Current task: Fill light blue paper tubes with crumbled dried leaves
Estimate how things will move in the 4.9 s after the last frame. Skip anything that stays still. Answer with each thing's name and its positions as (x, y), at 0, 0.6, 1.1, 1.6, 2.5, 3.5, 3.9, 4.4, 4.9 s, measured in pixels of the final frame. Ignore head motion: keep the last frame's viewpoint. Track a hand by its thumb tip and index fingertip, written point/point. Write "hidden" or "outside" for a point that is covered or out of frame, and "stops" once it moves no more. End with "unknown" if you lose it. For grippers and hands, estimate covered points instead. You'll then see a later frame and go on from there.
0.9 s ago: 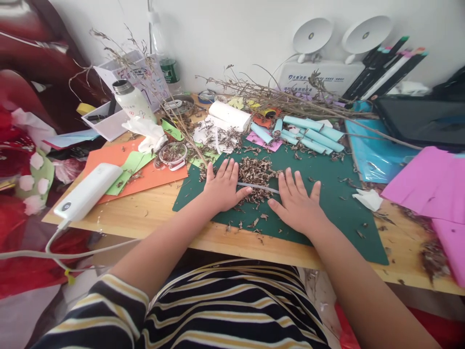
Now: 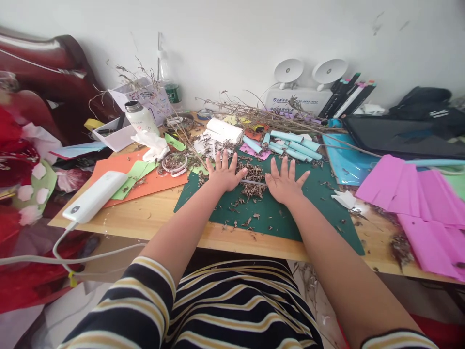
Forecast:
translucent white glue stick: (254, 182) (253, 182) (253, 189) (252, 197) (253, 197) (251, 193) (249, 190) (248, 185) (243, 179)
pile of crumbled dried leaves: (253, 181) (253, 183) (253, 192) (253, 197) (249, 195) (249, 193) stops
left hand: (247, 167)/(235, 153) (255, 161)/(251, 160) (259, 183)/(247, 181) (242, 202)/(240, 186) (233, 213)/(232, 199) (249, 220)/(229, 197) (245, 209)/(227, 189) unknown

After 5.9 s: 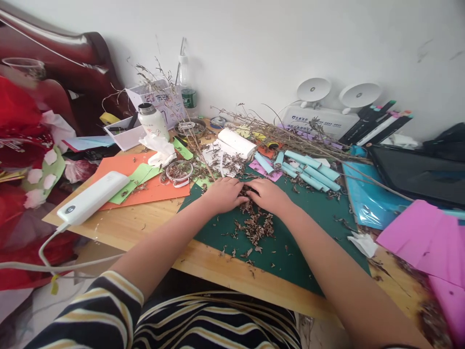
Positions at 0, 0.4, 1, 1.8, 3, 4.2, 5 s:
translucent white glue stick: hidden hidden (252, 215) (250, 207) (249, 199) (251, 209) (261, 200)
left hand: (248, 199)/(243, 186) (244, 210)/(239, 205) (226, 239)/(227, 222) (242, 242)/(225, 212) (241, 214)/(226, 189) (239, 231)/(231, 208) (222, 183)/(219, 174)
right hand: (248, 192)/(244, 186) (250, 203)/(243, 203) (288, 227)/(279, 215) (274, 228)/(276, 208) (268, 210)/(272, 191) (275, 221)/(274, 204) (295, 199)/(291, 203)

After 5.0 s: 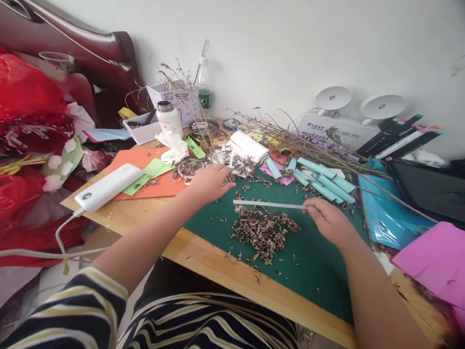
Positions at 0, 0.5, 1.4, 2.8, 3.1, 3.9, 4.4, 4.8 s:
translucent white glue stick: (270, 205) (287, 182) (376, 201) (262, 249) (262, 247) (260, 245) (260, 239) (262, 233)
pile of crumbled dried leaves: (263, 231) (263, 231) (263, 231) (263, 231) (263, 231) (263, 231) (264, 221) (264, 221)
left hand: (233, 184)/(230, 175) (238, 184)/(238, 186) (280, 213)/(289, 203) (232, 235)/(234, 232) (230, 232)/(230, 232) (238, 263)/(233, 237) (242, 259)/(235, 220) (246, 248)/(237, 212)
right hand: (308, 207)/(302, 210) (319, 205)/(314, 206) (342, 215)/(333, 230) (294, 271)/(283, 263) (295, 262)/(292, 267) (284, 280)/(288, 255) (280, 269)/(290, 238) (278, 258)/(292, 229)

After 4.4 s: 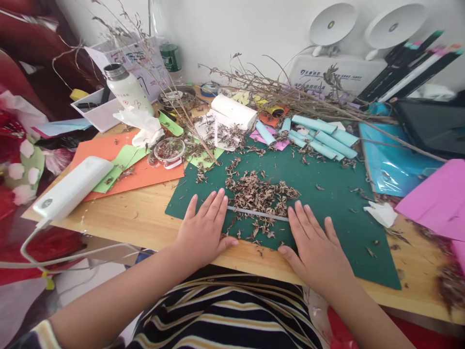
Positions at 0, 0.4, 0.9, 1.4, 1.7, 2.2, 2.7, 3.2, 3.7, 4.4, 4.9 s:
translucent white glue stick: (257, 213) (258, 208) (259, 200) (258, 190) (261, 185) (259, 191) (261, 191) (262, 186) (261, 181) (262, 174) (264, 167)
left hand: (240, 238)/(228, 199) (243, 226)/(228, 189) (247, 207)/(230, 174) (249, 188)/(231, 159) (249, 175)/(233, 149) (249, 193)/(249, 166) (230, 202)/(232, 190) (239, 210)/(234, 186) (248, 204)/(233, 172) unknown
right hand: (281, 239)/(289, 206) (278, 229)/(291, 196) (276, 212)/(289, 183) (278, 193)/(288, 168) unknown

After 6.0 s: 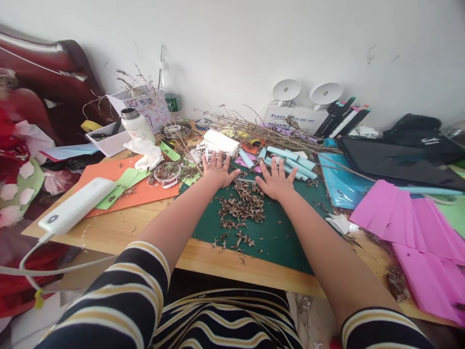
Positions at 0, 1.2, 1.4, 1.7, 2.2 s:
translucent white glue stick: (247, 180) (244, 201) (250, 202) (258, 192) (280, 134)
left hand: (240, 170)/(227, 156) (245, 187)/(242, 186) (240, 188)/(237, 191) (237, 180)/(239, 180) (241, 184)/(240, 173)
right hand: (255, 176)/(261, 163) (266, 198)/(263, 197) (268, 200)/(268, 203) (274, 188)/(274, 190) (286, 178)/(282, 177)

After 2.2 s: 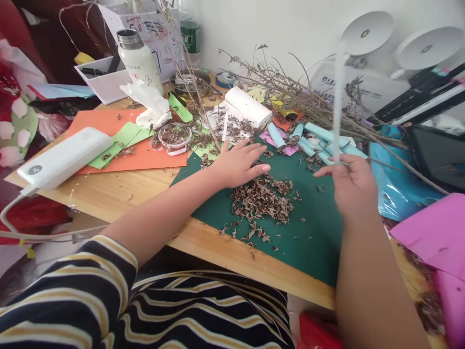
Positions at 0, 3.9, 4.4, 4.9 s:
translucent white glue stick: (339, 102) (229, 162) stops
left hand: (270, 165)/(267, 150) (175, 271)/(179, 247) unknown

